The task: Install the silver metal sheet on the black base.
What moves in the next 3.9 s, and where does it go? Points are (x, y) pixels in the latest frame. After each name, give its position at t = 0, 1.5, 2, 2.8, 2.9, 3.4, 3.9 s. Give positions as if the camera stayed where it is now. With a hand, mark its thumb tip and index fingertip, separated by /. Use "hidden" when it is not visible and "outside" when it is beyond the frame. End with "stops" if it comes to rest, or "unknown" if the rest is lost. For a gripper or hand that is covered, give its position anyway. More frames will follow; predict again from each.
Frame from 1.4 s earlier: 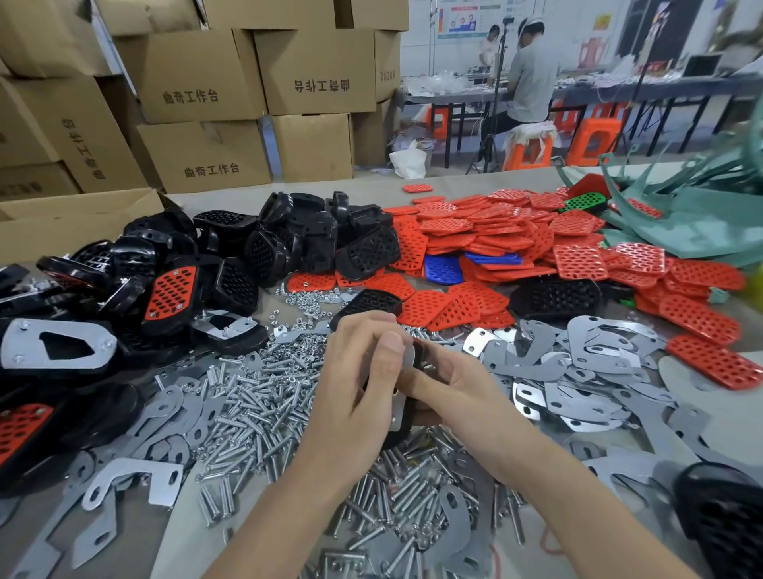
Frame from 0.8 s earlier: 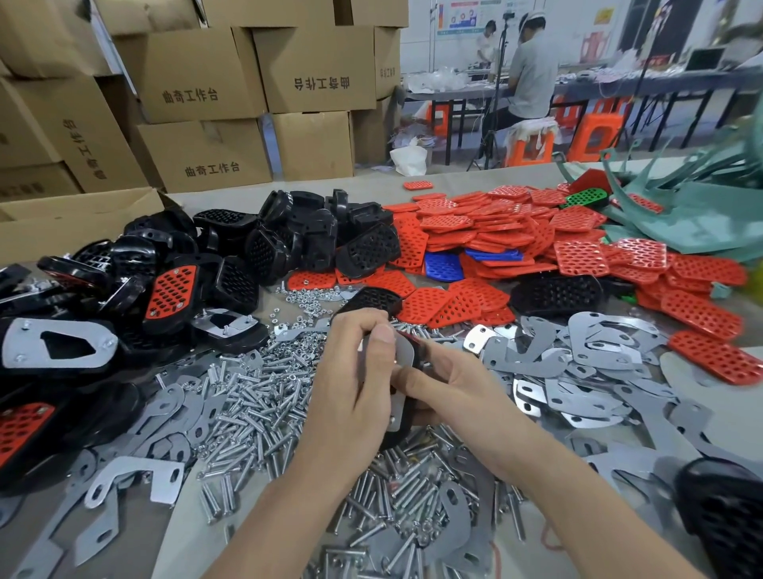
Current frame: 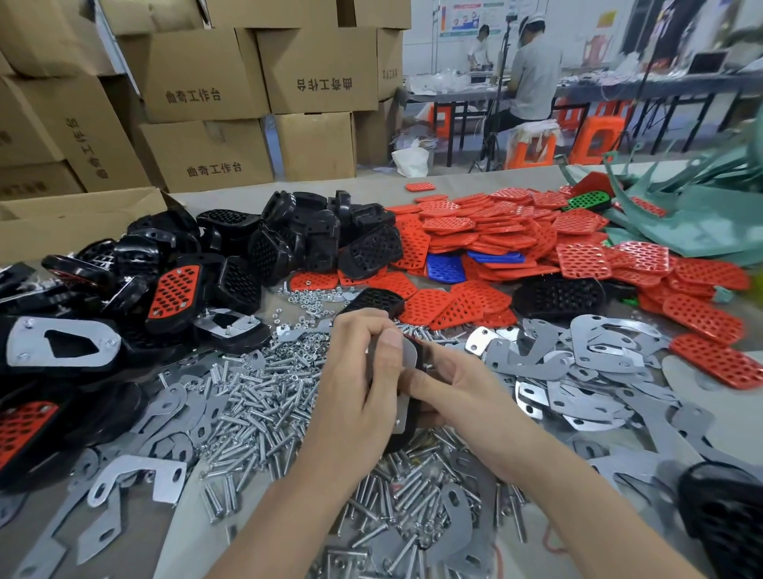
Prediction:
black base with silver metal plate: (402, 386) (440, 321) (421, 325) stops
left hand: (390, 331)/(402, 340) (335, 340)/(329, 344) (407, 349)/(406, 343) (402, 357)/(418, 342) (400, 355)/(420, 335) (399, 350)/(407, 324) (405, 346)/(422, 341)
right hand: (387, 367)/(379, 366) (446, 334)/(428, 311) (420, 344)/(412, 317) stops

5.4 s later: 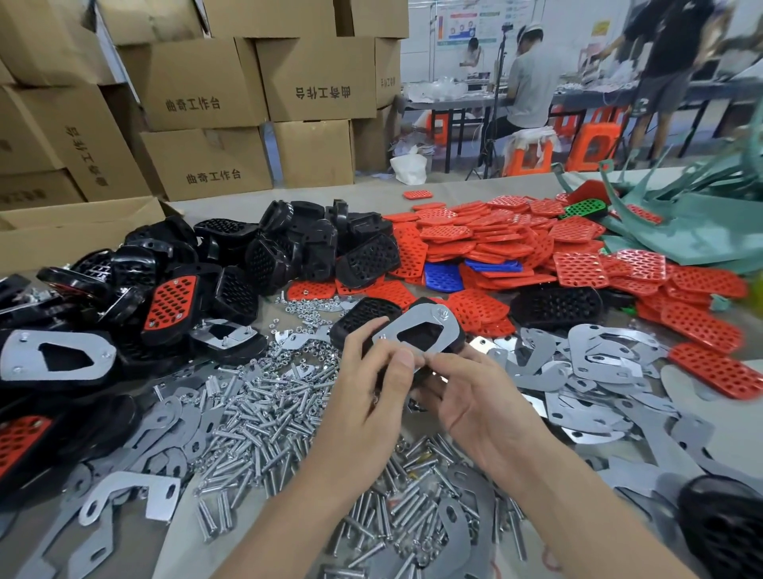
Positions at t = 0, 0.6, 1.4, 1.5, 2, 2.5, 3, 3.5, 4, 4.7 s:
left hand: (408, 350)/(429, 364) (412, 356)/(425, 364) (416, 359)/(430, 362) (417, 362)/(428, 364) (419, 363)/(431, 386) (415, 360)/(424, 365) (398, 348)/(427, 370) (406, 356)/(423, 372) (417, 360)/(425, 373) (324, 345)/(320, 350)

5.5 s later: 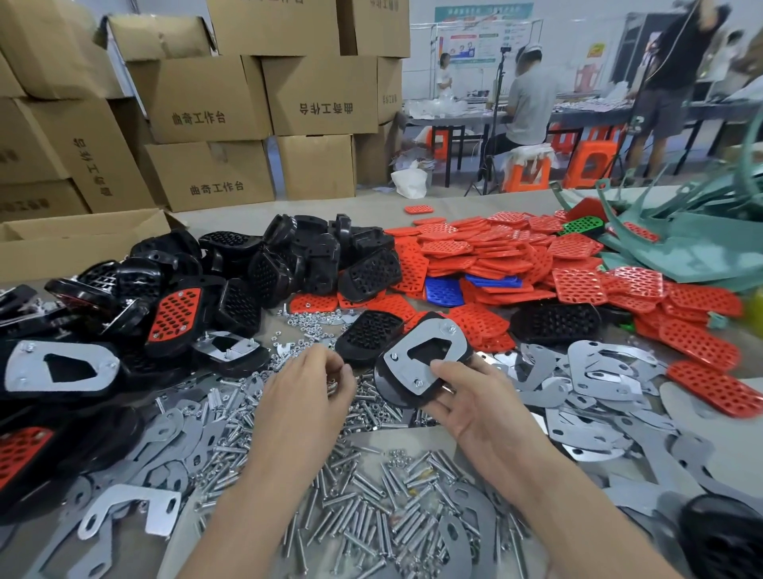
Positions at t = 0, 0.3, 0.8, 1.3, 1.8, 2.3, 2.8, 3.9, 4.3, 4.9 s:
left hand: (351, 365)/(344, 376) (374, 362)/(378, 349) (396, 374)/(390, 371) (394, 374)/(396, 366) (397, 373)/(394, 370) (393, 373)/(402, 366) (401, 379)/(394, 383) (395, 375)/(400, 374) (401, 371)/(396, 353) (396, 372)/(414, 356)
right hand: (425, 366)/(418, 345) (418, 366)/(415, 342) (408, 382)/(411, 351) (406, 384)/(411, 349) (410, 380)/(413, 342) (411, 376)/(407, 337) (410, 381)/(410, 343) (409, 377)/(422, 332) stops

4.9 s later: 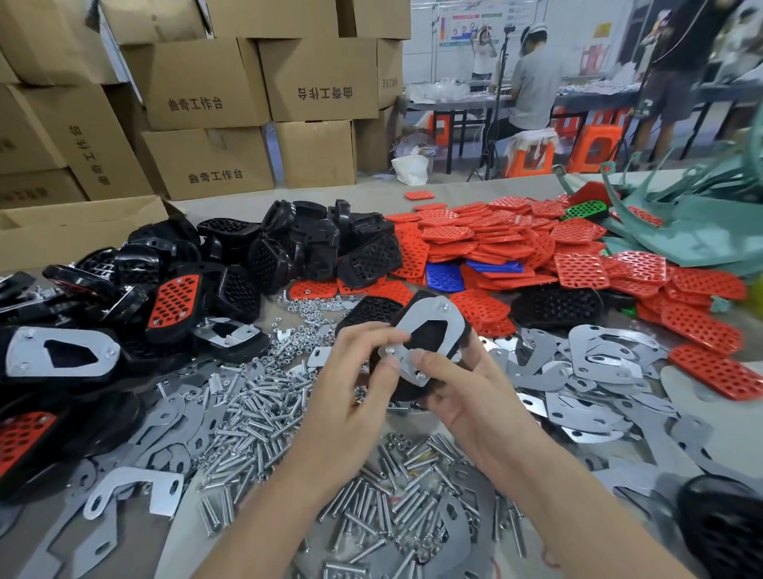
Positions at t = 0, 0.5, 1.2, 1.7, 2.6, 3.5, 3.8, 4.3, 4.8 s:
left hand: (395, 356)/(413, 340) (394, 348)/(416, 346) (394, 350)/(416, 352) (390, 347)/(407, 345) (399, 354)/(406, 343) (402, 352)/(411, 341) (404, 357)/(420, 359) (398, 353)/(407, 354) (397, 358)/(404, 360)

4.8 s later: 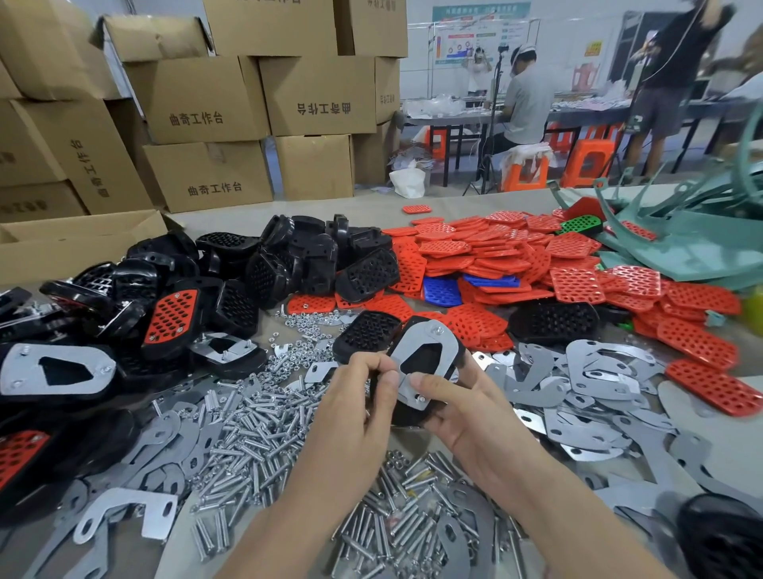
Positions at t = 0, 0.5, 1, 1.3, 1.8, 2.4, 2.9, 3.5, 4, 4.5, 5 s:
black base with silver metal plate: (422, 364) (421, 367) (419, 367) (421, 366) (420, 367) (419, 367) (420, 367) (421, 365) (428, 356) (426, 350) (423, 346)
right hand: (406, 387)/(406, 344) (408, 384)/(408, 342) (403, 385)/(407, 343) (404, 386)/(408, 343) (406, 385)/(408, 345) (408, 384)/(408, 343) (408, 384)/(407, 342) (409, 384)/(411, 343) (409, 376)/(424, 333) (404, 374)/(422, 326) (410, 373)/(423, 319)

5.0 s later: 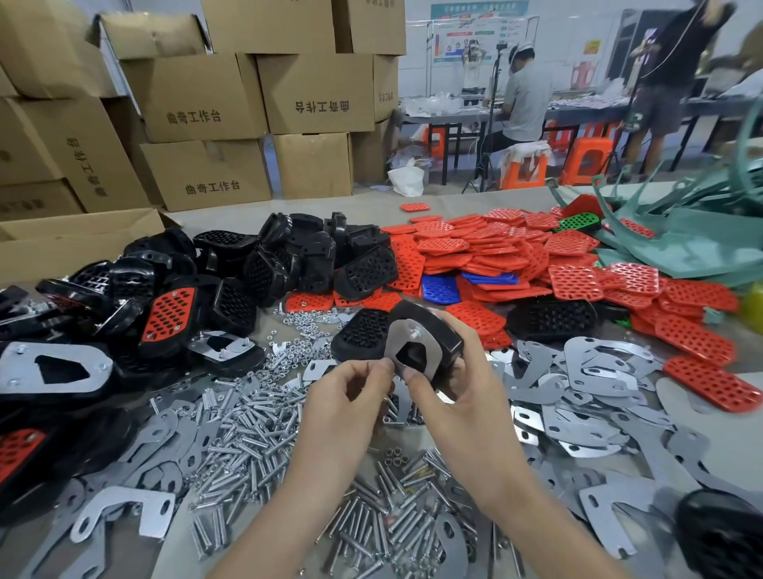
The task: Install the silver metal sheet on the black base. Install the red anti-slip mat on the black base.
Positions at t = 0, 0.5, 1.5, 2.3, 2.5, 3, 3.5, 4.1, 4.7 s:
black base with silver metal plate: (421, 344) (422, 344) (122, 237) (129, 279) stops
black perforated base: (361, 334) (361, 334) (361, 334) (370, 332) (369, 331) (470, 335) (511, 320) (473, 319) (440, 333)
red perforated anti-slip mat: hidden hidden (418, 327) (418, 327) (418, 327) (418, 327) (425, 326) (390, 346) (390, 342)
left hand: (387, 359)/(398, 383) (389, 371)/(390, 378) (44, 243)/(35, 243) (351, 334)/(324, 341) (356, 335)/(338, 334) (422, 353)/(424, 366) (429, 318)/(411, 295) (394, 339)/(402, 340) (392, 338)/(402, 332)
right hand: (407, 371)/(421, 316) (406, 373)/(420, 318) (326, 318)/(355, 280) (424, 366)/(431, 329) (425, 364)/(431, 324) (472, 320)/(471, 306) (532, 304)/(514, 291) (471, 332)/(473, 298) (435, 344)/(434, 308)

